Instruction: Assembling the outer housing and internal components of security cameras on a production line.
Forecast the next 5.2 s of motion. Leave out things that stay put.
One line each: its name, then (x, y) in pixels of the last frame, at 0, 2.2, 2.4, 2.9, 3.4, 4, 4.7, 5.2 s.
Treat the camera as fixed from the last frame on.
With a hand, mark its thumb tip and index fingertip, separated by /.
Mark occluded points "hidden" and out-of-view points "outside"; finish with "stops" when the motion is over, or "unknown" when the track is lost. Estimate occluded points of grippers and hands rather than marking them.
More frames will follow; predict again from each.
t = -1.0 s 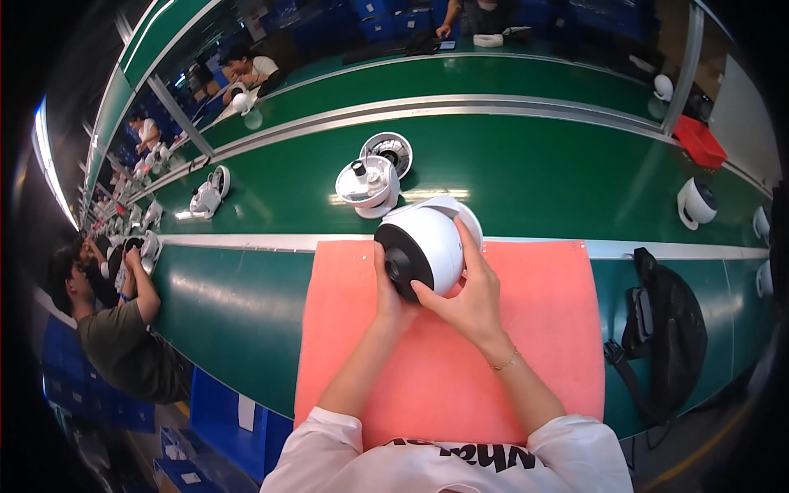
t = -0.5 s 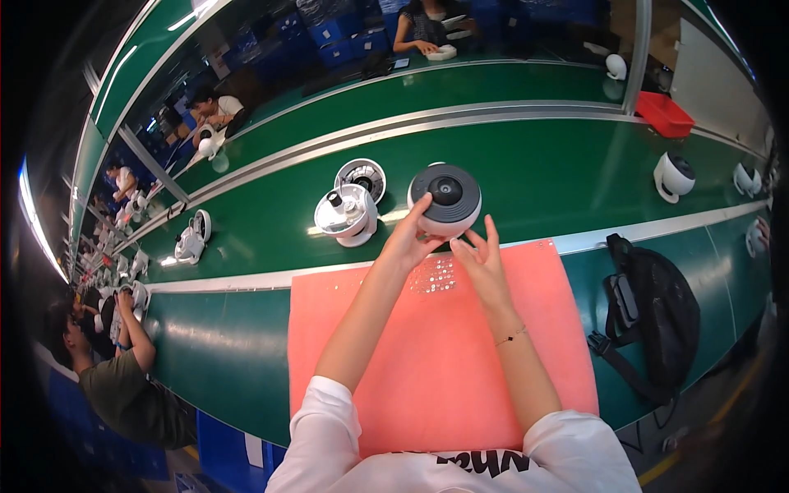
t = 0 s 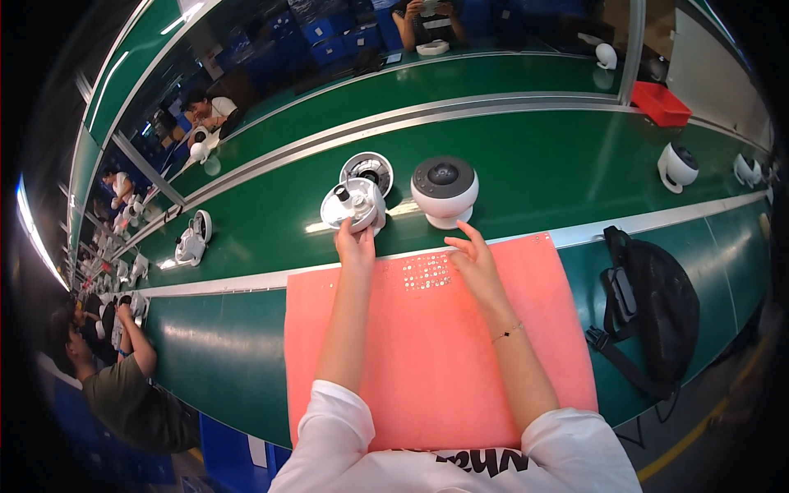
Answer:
white dome security camera with black face: (355, 202) (339, 379) (335, 376) (312, 375) (296, 368) (310, 368) (260, 313) (295, 267)
left hand: (346, 213)/(346, 215) (344, 409)/(324, 404) (341, 401)/(318, 403) (329, 395)/(307, 404) (323, 391)/(300, 396) (320, 380)/(332, 361) (268, 358)/(285, 303) (269, 278)/(311, 259)
right hand: (449, 254)/(459, 223) (374, 359)/(411, 356) (372, 346)/(412, 353) (344, 371)/(345, 338) (327, 391)/(293, 362) (328, 350)/(337, 330) (300, 354)/(310, 267) (305, 310)/(345, 239)

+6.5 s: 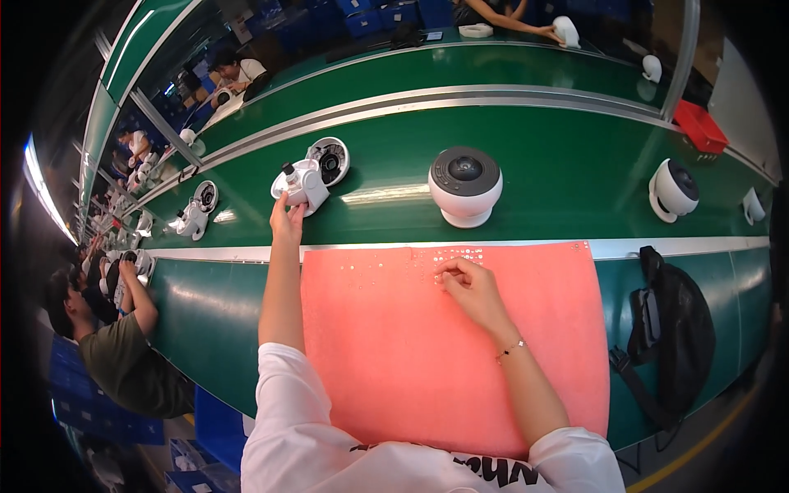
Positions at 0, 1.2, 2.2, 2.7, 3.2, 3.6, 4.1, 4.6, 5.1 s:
white dome security camera with black face: (307, 180) (345, 269) (293, 383) (287, 383) (294, 381) (301, 376) (288, 374) (299, 368) (317, 368)
left hand: (283, 192)/(284, 195) (264, 216)/(289, 222) (342, 413)/(323, 395) (323, 411)/(298, 381) (345, 429)/(326, 377) (332, 406)/(310, 396) (336, 402)/(305, 399) (335, 395)/(302, 391) (339, 384)/(353, 359)
right hand: (443, 277)/(439, 274) (467, 314)/(429, 304) (359, 371)/(387, 353) (374, 375)/(393, 350) (369, 371)/(393, 343) (360, 353)/(389, 342) (345, 381)/(330, 355) (325, 360)/(331, 323) (350, 334)/(382, 330)

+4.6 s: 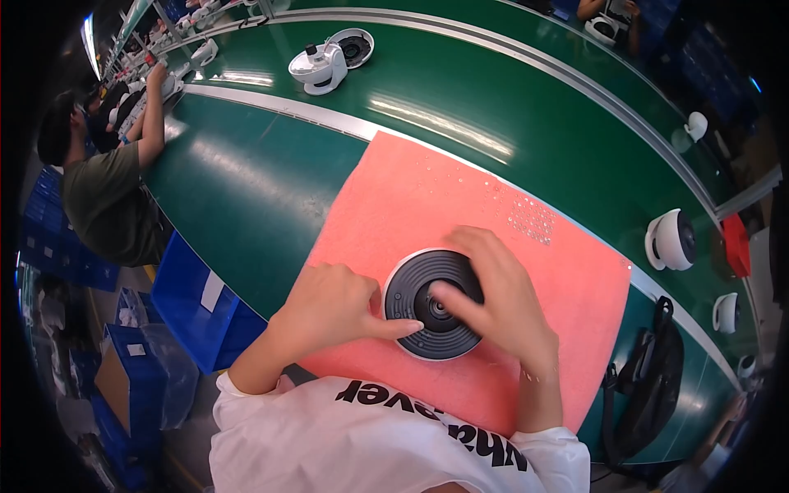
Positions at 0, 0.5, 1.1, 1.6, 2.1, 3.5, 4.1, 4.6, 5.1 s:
white dome security camera with black face: (438, 304) (443, 306) (430, 279) (395, 257) (373, 197) (462, 101) stops
white dome security camera with black face: (327, 63) (327, 63) (327, 63) (327, 63) (327, 63) (327, 63) (341, 62) (314, 68) (284, 201)
left hand: (409, 329)/(357, 310) (425, 320)/(424, 288) (414, 334)/(395, 230) (392, 329)/(370, 212) (349, 267)/(369, 165) (367, 74)/(337, 96) (316, 73)/(326, 83) (291, 65)/(320, 72) (347, 177)/(362, 190)
right hand: (436, 293)/(452, 251) (464, 271)/(487, 276) (455, 269)/(478, 227) (409, 275)/(431, 207) (390, 233)/(446, 146) (410, 196)/(414, 189) (414, 183)/(420, 156) (429, 174)/(418, 132) (314, 236)/(336, 187)

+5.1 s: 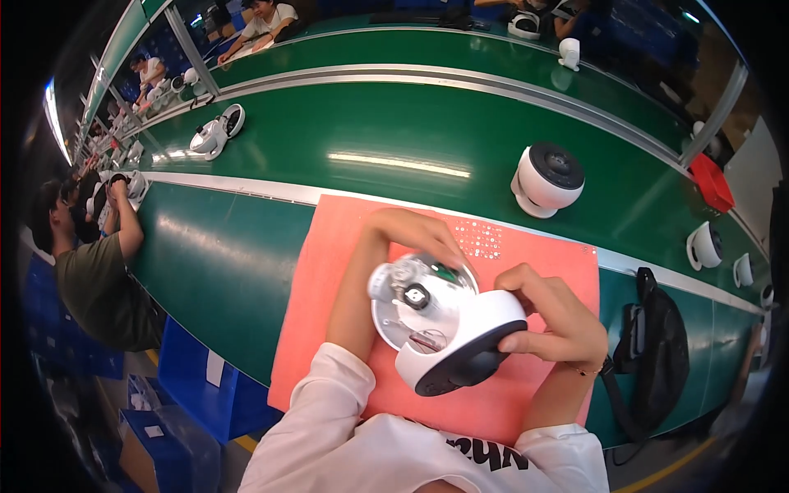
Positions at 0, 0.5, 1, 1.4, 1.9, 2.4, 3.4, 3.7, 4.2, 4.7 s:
white dome security camera with black face: (444, 323) (428, 321) (389, 303) (381, 298) (350, 295) (349, 293) (261, 206) (290, 182) (326, 141) (327, 141)
left hand: (458, 269)/(464, 276) (383, 245)/(385, 251) (374, 335)/(357, 293) (358, 319)/(325, 322) (347, 315)/(314, 319) (337, 305)/(340, 309) (231, 217)/(280, 191) (261, 176)/(303, 166) (319, 134)/(332, 148) (326, 213)/(333, 211)
right hand: (498, 349)/(496, 294) (479, 359)/(472, 309) (407, 293)/(425, 271) (396, 252)/(432, 276) (362, 316)/(358, 284) (355, 252)/(371, 257) (261, 254)/(319, 178) (293, 218)/(360, 170) (345, 210)/(344, 207) (327, 212)/(321, 223)

